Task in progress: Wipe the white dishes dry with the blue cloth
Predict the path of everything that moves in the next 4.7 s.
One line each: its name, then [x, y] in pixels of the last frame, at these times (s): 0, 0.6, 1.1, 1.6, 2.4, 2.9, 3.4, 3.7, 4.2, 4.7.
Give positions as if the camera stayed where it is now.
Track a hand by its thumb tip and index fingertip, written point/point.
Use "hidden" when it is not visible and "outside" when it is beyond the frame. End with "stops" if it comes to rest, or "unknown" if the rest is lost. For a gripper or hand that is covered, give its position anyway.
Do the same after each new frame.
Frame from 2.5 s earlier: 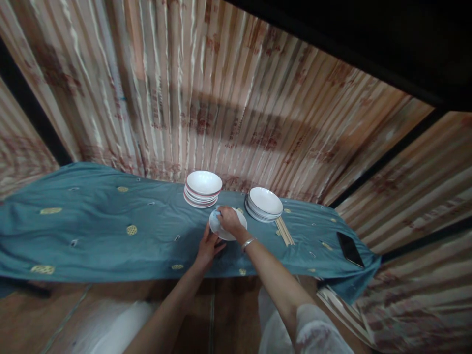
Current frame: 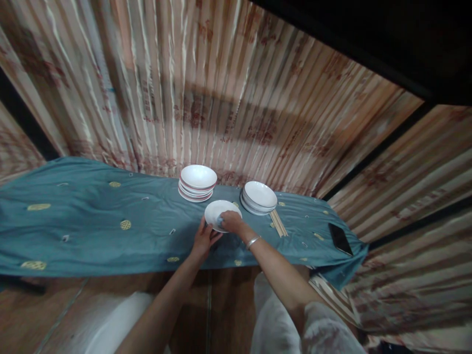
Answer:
white bowl with blue flower pattern: [223, 215] [223, 215] [221, 215] [223, 215] [237, 213] [228, 218] [224, 219] [219, 221] [220, 222] [223, 219]
small blue cloth: [221, 221] [230, 231] [250, 222] [246, 222] [227, 206] [230, 204] [241, 212] [238, 217] [232, 224] [219, 224]
left hand: [213, 223]/[206, 213] [213, 222]/[205, 212] [210, 221]/[199, 211] [225, 232]/[229, 230] [227, 217]/[226, 220] [219, 213]/[224, 213] [209, 214]/[216, 211] [206, 218]/[212, 213] [206, 219]/[213, 212] [208, 218]/[219, 213]
right hand: [223, 221]/[221, 219] [227, 228]/[224, 230] [254, 220]/[251, 219] [248, 216]/[245, 218] [222, 223]/[219, 209] [233, 207]/[227, 200] [244, 209]/[237, 207] [237, 217]/[236, 212] [223, 236]/[234, 218] [221, 241]/[214, 227]

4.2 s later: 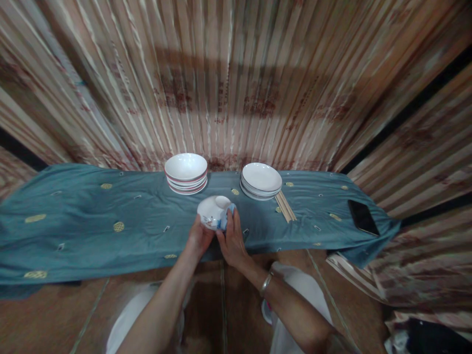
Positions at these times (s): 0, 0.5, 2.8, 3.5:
small blue cloth: [227, 216] [213, 217] [242, 212] [219, 226]
right hand: [218, 230]/[229, 209] [217, 235]/[207, 221] [243, 209]/[238, 205] [222, 246]/[216, 228]

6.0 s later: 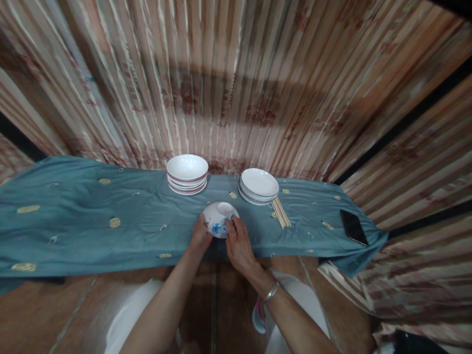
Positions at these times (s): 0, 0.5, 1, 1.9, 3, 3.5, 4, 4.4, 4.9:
small blue cloth: [229, 225] [212, 218] [222, 203] hidden [223, 210] [227, 212] hidden hidden hidden
right hand: [231, 235]/[226, 220] [216, 219]/[214, 212] [224, 205]/[219, 203] [240, 214]/[234, 211] [225, 213]/[218, 209] [234, 217]/[226, 219] [234, 214]/[228, 214] [230, 209]/[223, 212] [231, 215]/[220, 216]

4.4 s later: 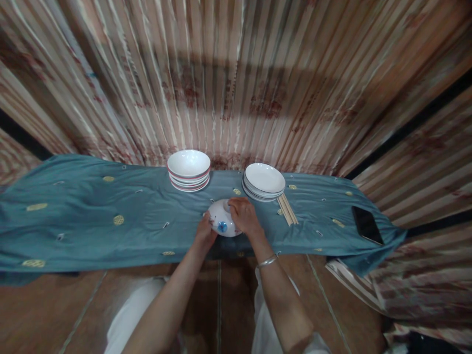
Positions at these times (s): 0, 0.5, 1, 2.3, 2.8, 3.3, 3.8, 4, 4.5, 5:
white bowl with blue flower pattern: [226, 217] [226, 219] [227, 218] [228, 216] [229, 216] [227, 217] [226, 217] [226, 217] [230, 209] [229, 216]
small blue cloth: hidden hidden hidden [215, 214] [229, 198] [243, 207] [242, 222] [246, 224] [240, 227] [253, 229]
left hand: [209, 212]/[215, 206] [209, 212]/[215, 207] [210, 212]/[216, 209] [210, 211]/[216, 207] [213, 208]/[219, 207] [211, 211]/[216, 207] [210, 210]/[217, 206] [221, 210]/[219, 207] [236, 222]/[232, 217] [238, 235]/[243, 233]
right hand: [233, 206]/[226, 209] [234, 212]/[223, 213] [240, 213]/[234, 218] [218, 219]/[212, 212] [230, 197]/[227, 196] [241, 206]/[237, 201] [245, 215]/[238, 212] [246, 214]/[239, 211] [241, 216]/[234, 212] [251, 208]/[246, 218]

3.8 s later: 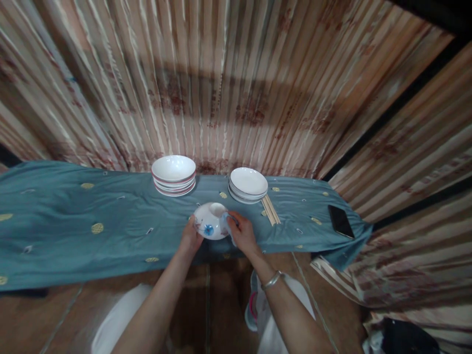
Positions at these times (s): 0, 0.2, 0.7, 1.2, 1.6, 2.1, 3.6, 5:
white bowl with blue flower pattern: [212, 220] [212, 220] [215, 211] [214, 219] [221, 223] [252, 223] [259, 224] [259, 224]
small blue cloth: [227, 224] [230, 225] [226, 229] [238, 230] [246, 232] hidden [288, 217] [191, 184]
left hand: [196, 214]/[203, 210] [206, 213]/[205, 211] [220, 224]/[217, 220] [223, 237]/[228, 235] [228, 244]/[229, 225] [246, 241]/[233, 218] [231, 237]/[226, 217] [174, 194]/[163, 182]
right hand: [229, 217]/[223, 214] [231, 216]/[225, 214] [226, 219]/[220, 215] [235, 210]/[232, 221] [243, 221]/[240, 227] [271, 223]/[265, 226] [290, 209]/[287, 209] [189, 172]/[192, 172]

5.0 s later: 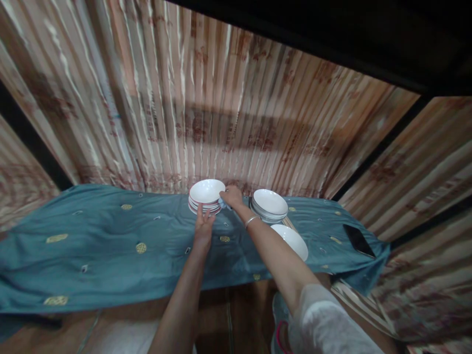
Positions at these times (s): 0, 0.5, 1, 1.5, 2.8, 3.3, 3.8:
small blue cloth: [223, 204] [236, 204] [245, 259] [227, 240] [225, 252] [235, 235] [219, 224]
white bowl: [207, 192] [217, 191] [224, 243] [228, 241] [228, 238] stops
left hand: [214, 213]/[200, 202] [211, 212]/[205, 202] [214, 246]/[208, 233] [218, 243]/[211, 232] [215, 241]/[210, 232] stops
right hand: [222, 193]/[222, 193] [235, 195]/[234, 188] [245, 241]/[244, 236] [233, 242]/[230, 231] [223, 250]/[216, 251] [235, 239]/[233, 240] [221, 229]/[216, 221]

